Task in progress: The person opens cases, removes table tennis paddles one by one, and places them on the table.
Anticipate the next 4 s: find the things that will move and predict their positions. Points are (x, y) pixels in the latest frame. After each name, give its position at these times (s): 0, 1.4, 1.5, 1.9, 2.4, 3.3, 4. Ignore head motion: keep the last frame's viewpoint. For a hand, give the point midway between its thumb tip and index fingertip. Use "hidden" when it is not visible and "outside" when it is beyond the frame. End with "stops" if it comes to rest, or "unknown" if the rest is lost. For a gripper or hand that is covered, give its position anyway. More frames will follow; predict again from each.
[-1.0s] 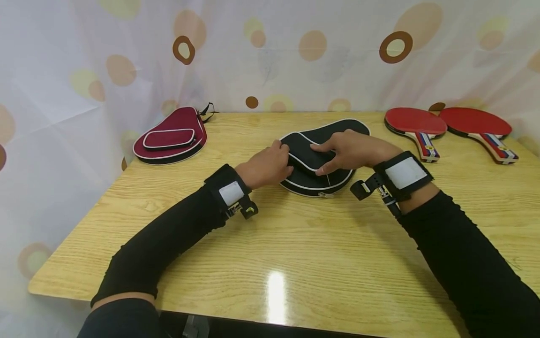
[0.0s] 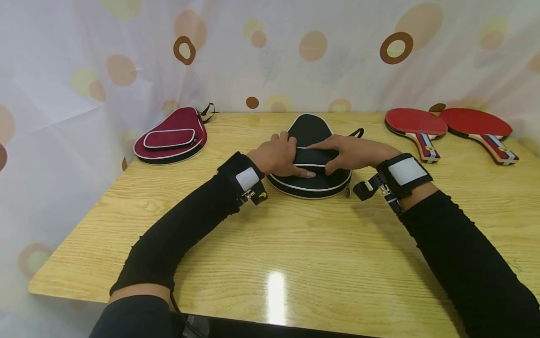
left hand: (307, 158) (296, 152) (294, 151) (291, 150) (287, 149) (282, 148) (277, 146)
right hand: (320, 159) (312, 163) (312, 163) (312, 163) (311, 164) (304, 162) (299, 163)

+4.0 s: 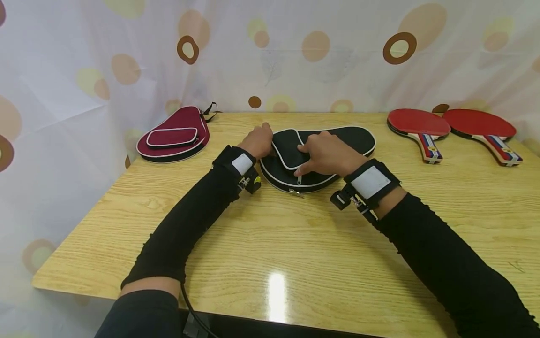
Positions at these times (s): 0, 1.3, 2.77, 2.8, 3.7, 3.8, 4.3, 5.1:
left hand: (279, 145) (281, 151) (281, 186) (284, 186) (275, 182) stops
right hand: (301, 162) (298, 167) (286, 158) (286, 157) (289, 148) (290, 149) (298, 154) (312, 157)

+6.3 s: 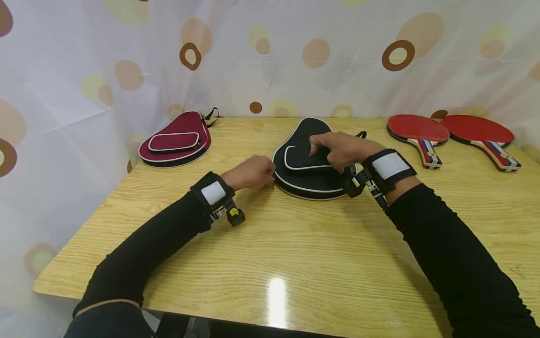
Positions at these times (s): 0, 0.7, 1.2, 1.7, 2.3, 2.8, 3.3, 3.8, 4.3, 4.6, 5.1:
left hand: (276, 181) (276, 181) (277, 181) (280, 182) (280, 179) (268, 168) (269, 173) (269, 173) (257, 168) (259, 172) (269, 181)
right hand: (329, 162) (301, 162) (302, 158) (306, 156) (306, 161) (305, 176) (311, 164) (321, 154) (329, 155) (336, 153) (349, 149)

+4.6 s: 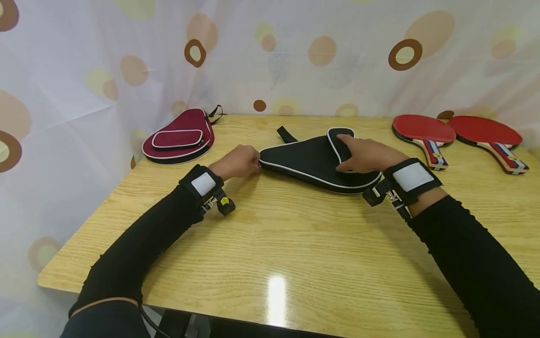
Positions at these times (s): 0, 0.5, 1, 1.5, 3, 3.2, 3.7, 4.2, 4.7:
left hand: (263, 170) (272, 180) (284, 180) (292, 186) (295, 191) stops
right hand: (340, 153) (353, 149) (352, 147) (349, 141) (341, 144) (340, 143) (349, 145) (356, 131) unknown

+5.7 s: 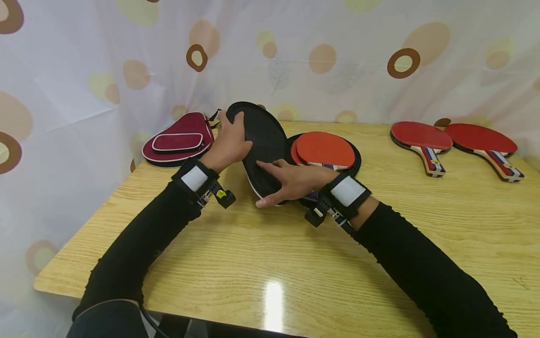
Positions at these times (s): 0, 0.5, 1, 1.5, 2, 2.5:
left hand: (254, 128) (270, 160) (284, 165) (288, 163) (290, 163) unknown
right hand: (264, 180) (270, 196) (280, 195) (318, 166) (336, 166) (337, 164)

